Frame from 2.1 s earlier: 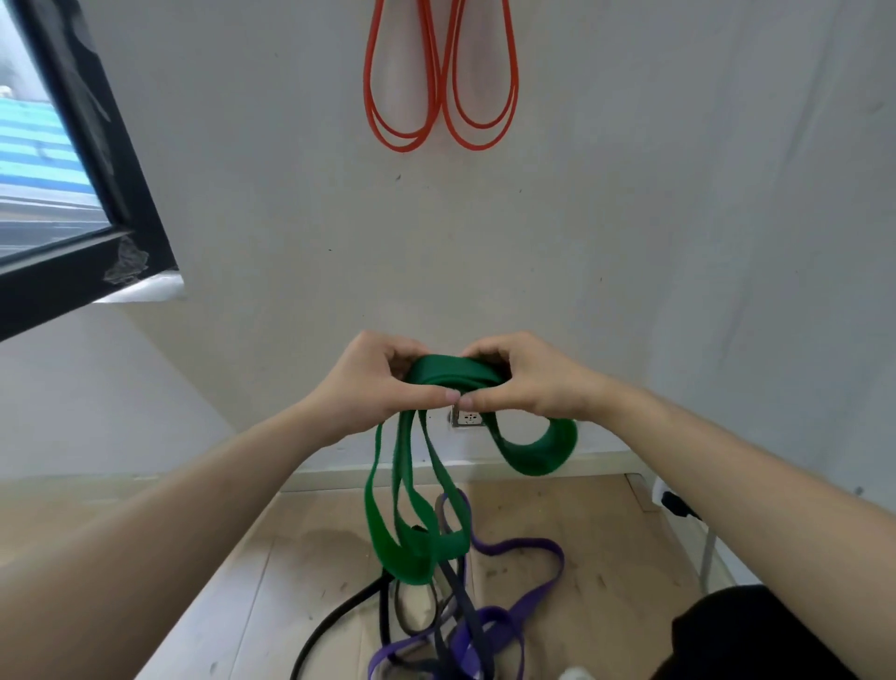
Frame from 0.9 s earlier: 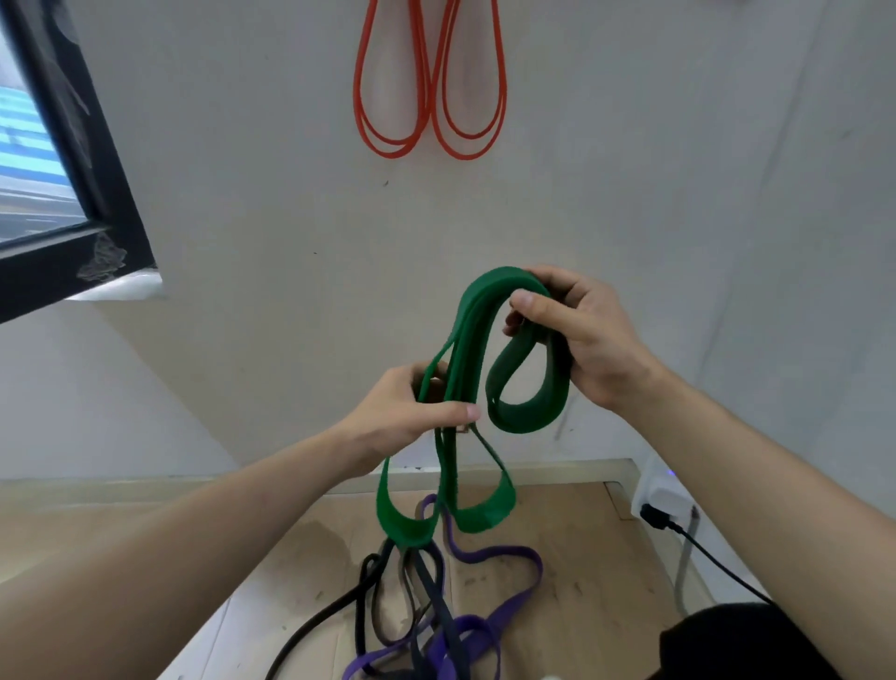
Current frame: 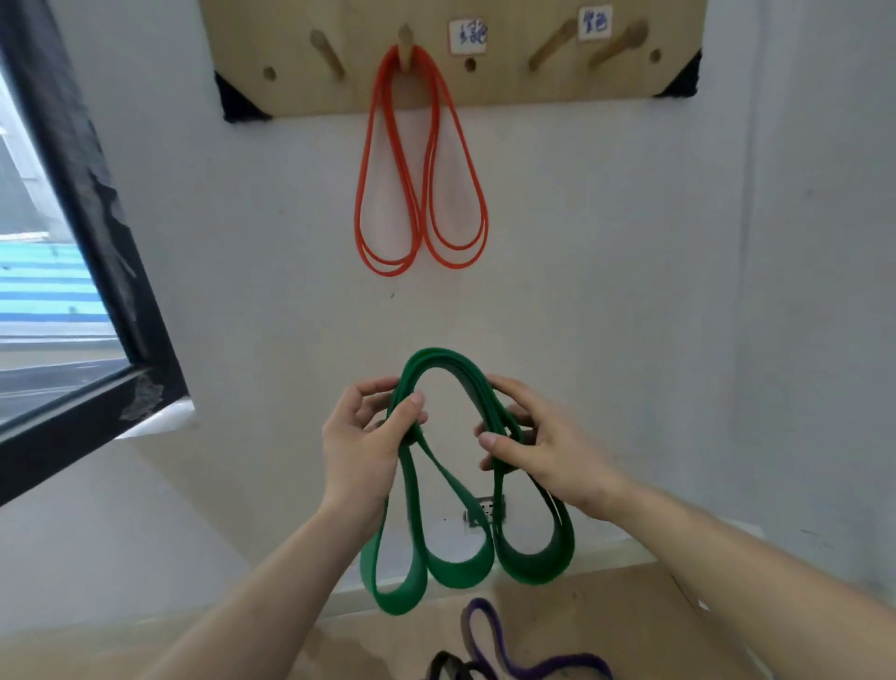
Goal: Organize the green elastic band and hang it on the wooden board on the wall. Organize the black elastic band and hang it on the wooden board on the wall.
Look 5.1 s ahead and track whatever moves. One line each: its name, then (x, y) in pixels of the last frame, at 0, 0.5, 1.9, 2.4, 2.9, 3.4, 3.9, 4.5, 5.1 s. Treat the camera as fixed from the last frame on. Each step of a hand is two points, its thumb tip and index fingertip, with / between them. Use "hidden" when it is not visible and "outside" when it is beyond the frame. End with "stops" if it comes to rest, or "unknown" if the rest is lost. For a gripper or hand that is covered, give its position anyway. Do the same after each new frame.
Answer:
green elastic band: (445, 421) (424, 334) (341, 158) (353, 209) stops
black elastic band: (448, 666) (448, 666) (448, 666) (448, 666) outside outside outside outside (364, 617)
left hand: (417, 398)/(403, 388) (411, 311)/(370, 283) (322, 199)/(315, 152) (396, 570)/(400, 549) outside outside outside (430, 538)/(449, 541) (364, 478)/(370, 463)
right hand: (483, 435)/(479, 378) (433, 310)/(439, 242) (390, 195)/(390, 156) (466, 535)/(462, 526) outside outside (464, 593)/(479, 589) (473, 388)/(472, 400) (500, 481)/(503, 472)

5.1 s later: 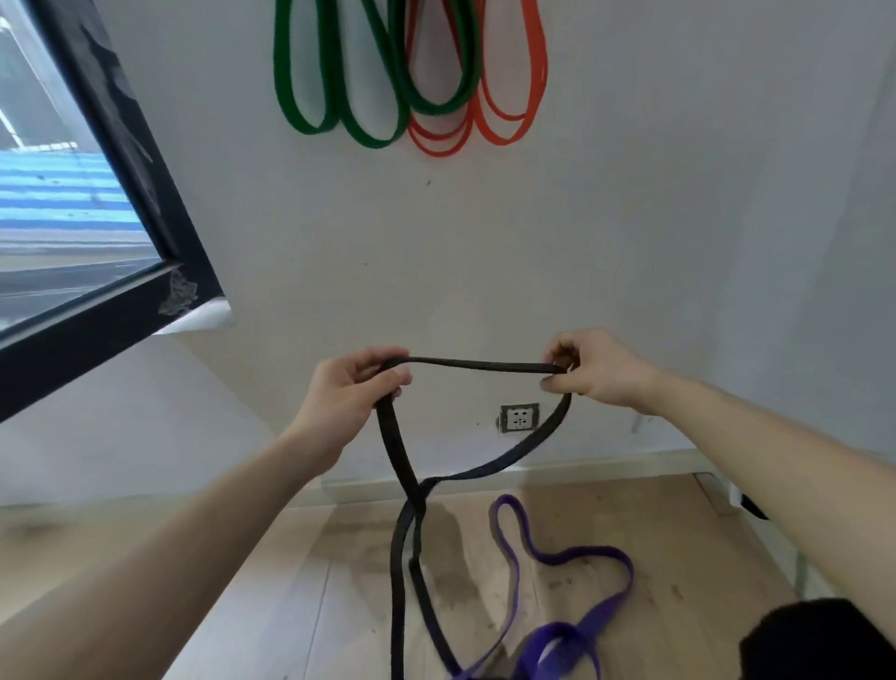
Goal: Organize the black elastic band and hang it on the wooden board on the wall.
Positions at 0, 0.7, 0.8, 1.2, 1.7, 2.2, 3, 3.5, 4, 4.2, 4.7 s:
black elastic band: (417, 488) (465, 529) (449, 526) (496, 478) (468, 471) (420, 487) (477, 427) (512, 443) (479, 446) (457, 444) (457, 492)
left hand: (402, 373)/(408, 358) (419, 423)/(434, 408) (437, 441)/(452, 426) (499, 450)/(499, 432) (493, 421)/(491, 411) (457, 391)/(460, 386) (472, 391)/(481, 400) (538, 401)/(513, 374) (492, 389)/(496, 372) (473, 382)/(480, 366) (468, 374)/(478, 376)
right hand: (543, 384)/(547, 375) (512, 320)/(499, 306) (510, 318)/(496, 309) (528, 295)/(512, 294) (558, 281)/(540, 280) (541, 377)/(511, 343) (536, 270)/(535, 275) (546, 256)/(545, 261) (559, 259)/(562, 267) (573, 304)/(572, 309) (488, 418)/(474, 394)

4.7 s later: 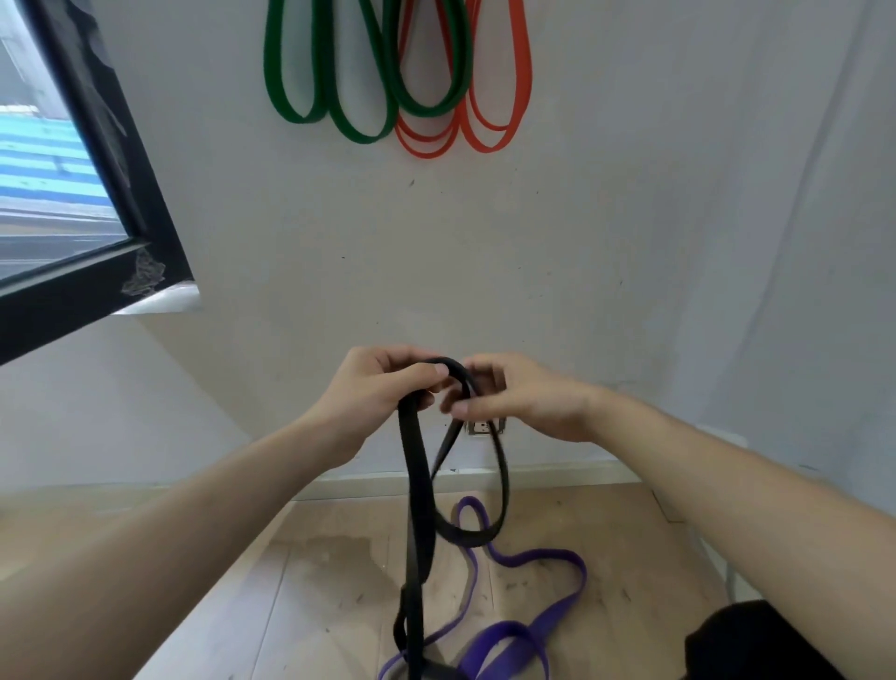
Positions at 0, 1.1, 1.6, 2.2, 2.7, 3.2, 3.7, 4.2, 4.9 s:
black elastic band: (420, 484) (433, 438) (438, 440) (442, 422) (406, 374) (438, 396) (454, 352) (466, 396) (473, 446)
left hand: (438, 372)/(449, 374) (449, 403)/(457, 393) (442, 339)/(462, 340) (458, 393)/(460, 384) (416, 308)/(433, 301) (435, 339)/(446, 333) (442, 368)/(455, 365) (444, 354)/(457, 352) (454, 390)/(453, 372)
right hand: (456, 416)/(443, 392) (525, 290)/(512, 289) (480, 387)/(465, 361) (483, 301)/(482, 293) (500, 343)/(495, 350) (458, 324)/(456, 324) (510, 272)/(503, 276) (517, 371)/(505, 382) (477, 312)/(475, 306)

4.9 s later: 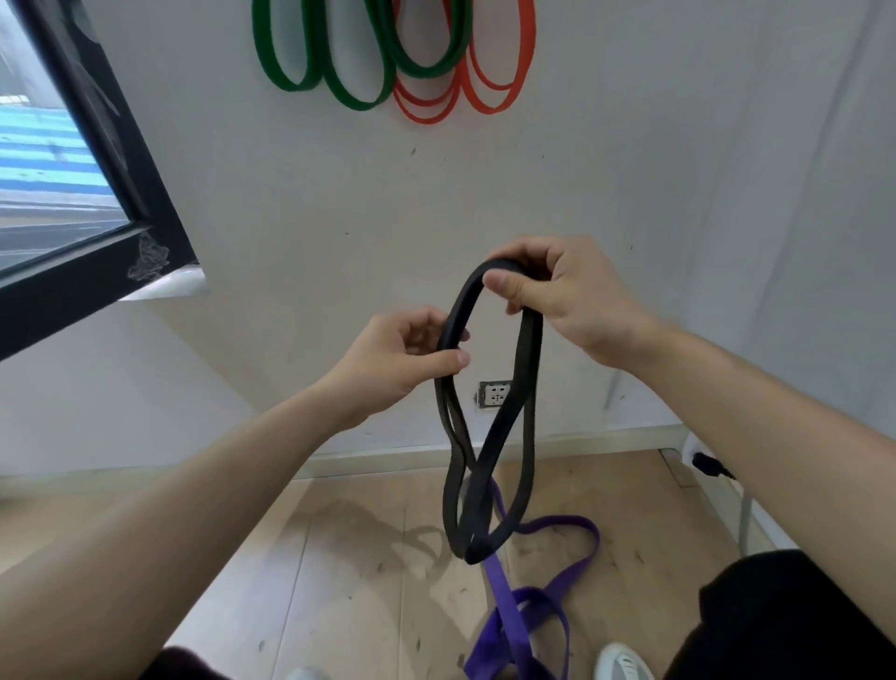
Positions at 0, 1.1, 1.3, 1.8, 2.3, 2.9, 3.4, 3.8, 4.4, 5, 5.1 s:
black elastic band: (487, 414) (477, 432) (488, 415) (493, 423) (494, 378) (473, 373) (468, 402) (473, 371) (456, 365) (478, 339) (473, 335)
left hand: (465, 359)/(464, 342) (462, 357)/(469, 332) (460, 358)/(469, 332) (527, 401)/(515, 364) (503, 415)/(502, 394) (491, 402)/(484, 382) (489, 386)/(490, 367) (480, 383)/(482, 366) (458, 392)/(468, 367) (485, 376)/(485, 361) (475, 363)/(478, 352)
right hand: (486, 279)/(484, 272) (501, 325)/(478, 292) (499, 314)/(488, 290) (503, 279)/(494, 262) (578, 242)/(564, 222) (609, 298)/(586, 280) (570, 413)/(539, 390) (492, 403)/(491, 385) (477, 354)/(476, 353) (543, 279)/(534, 286) (557, 295)/(547, 300)

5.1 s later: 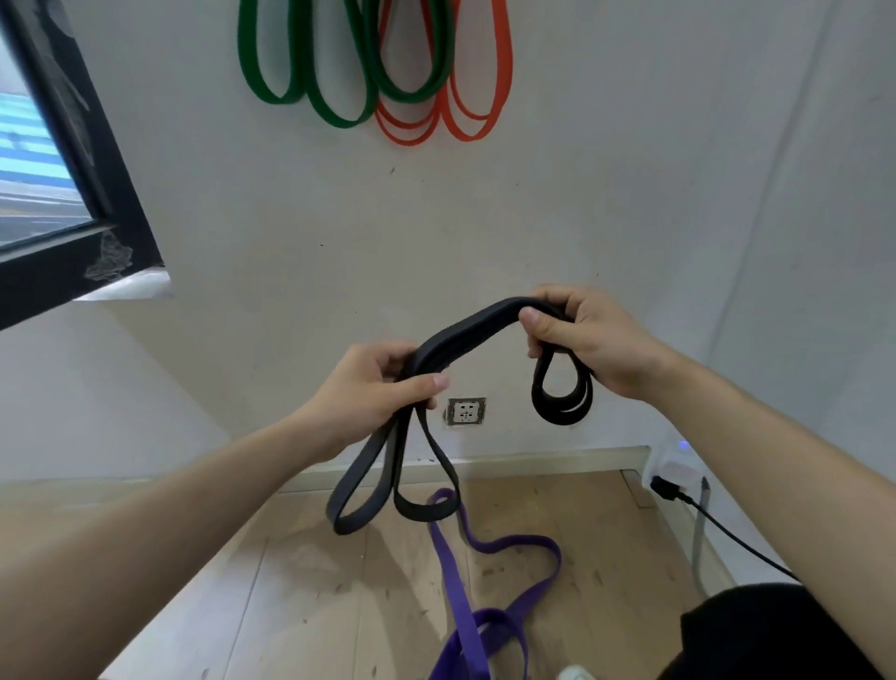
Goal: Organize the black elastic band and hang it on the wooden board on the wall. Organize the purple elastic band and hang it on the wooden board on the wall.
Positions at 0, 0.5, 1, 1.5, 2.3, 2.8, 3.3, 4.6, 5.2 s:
black elastic band: (441, 353) (424, 431) (464, 379) (521, 187) outside (584, 15) (581, 53) stops
purple elastic band: (484, 606) (484, 606) (484, 606) (484, 606) (484, 606) (484, 606) (484, 606) (468, 655) (398, 631)
left hand: (442, 381)/(445, 370) (448, 383)/(455, 366) (468, 336)/(464, 314) (587, 44)/(582, 3) outside outside (549, 165)/(552, 158) outside (375, 480)/(377, 462)
right hand: (523, 318)/(514, 322) (453, 395)/(439, 358) (480, 333)/(473, 318) (609, 57)/(600, 25) outside outside (587, 213)/(579, 206) (518, 665)/(508, 646) (386, 540)/(375, 502)

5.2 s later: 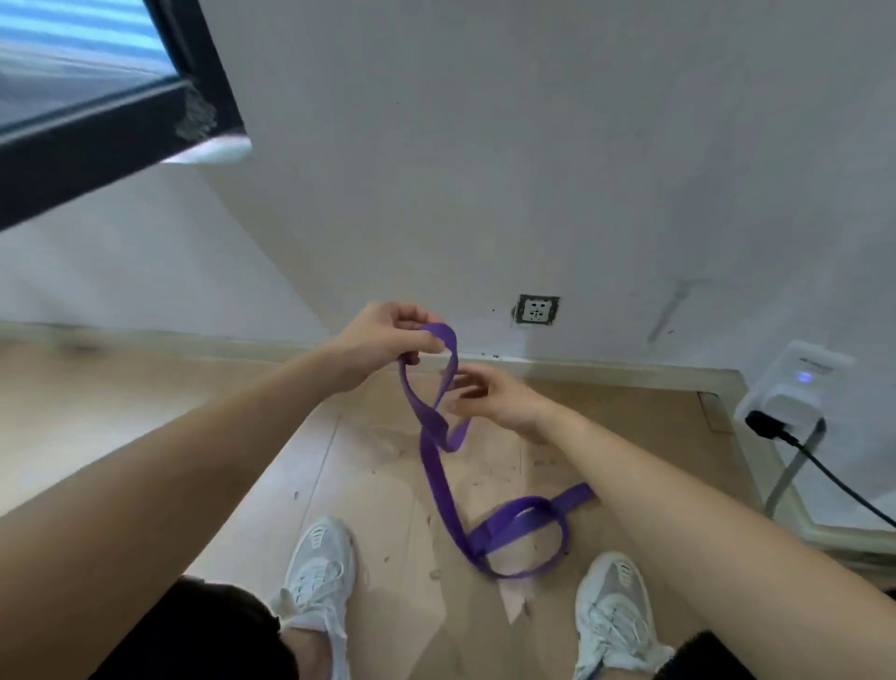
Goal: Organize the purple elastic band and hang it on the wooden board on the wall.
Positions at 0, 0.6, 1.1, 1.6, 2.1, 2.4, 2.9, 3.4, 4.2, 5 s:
purple elastic band: (451, 477) (373, 369) (389, 315) (559, 170) (459, 378) (450, 386) (459, 327) (442, 342) (498, 295) (431, 255)
left hand: (440, 353)/(443, 337) (281, 125)/(288, 104) (229, 114)/(235, 107) (349, 137)/(350, 134) (381, 205)/(370, 187) (395, 281)/(380, 281) (355, 198)/(351, 188) (378, 230)/(362, 221) (546, 292)/(524, 273) (461, 184)/(473, 166)
right hand: (445, 411)/(438, 378) (399, 368)/(392, 371) (434, 311)/(434, 328) (627, 24)/(612, 55) (622, 220)/(609, 209) (580, 156)/(594, 138) (602, 104)/(613, 109) (603, 117)/(598, 120) (611, 49)/(577, 47) (630, 238)/(611, 215)

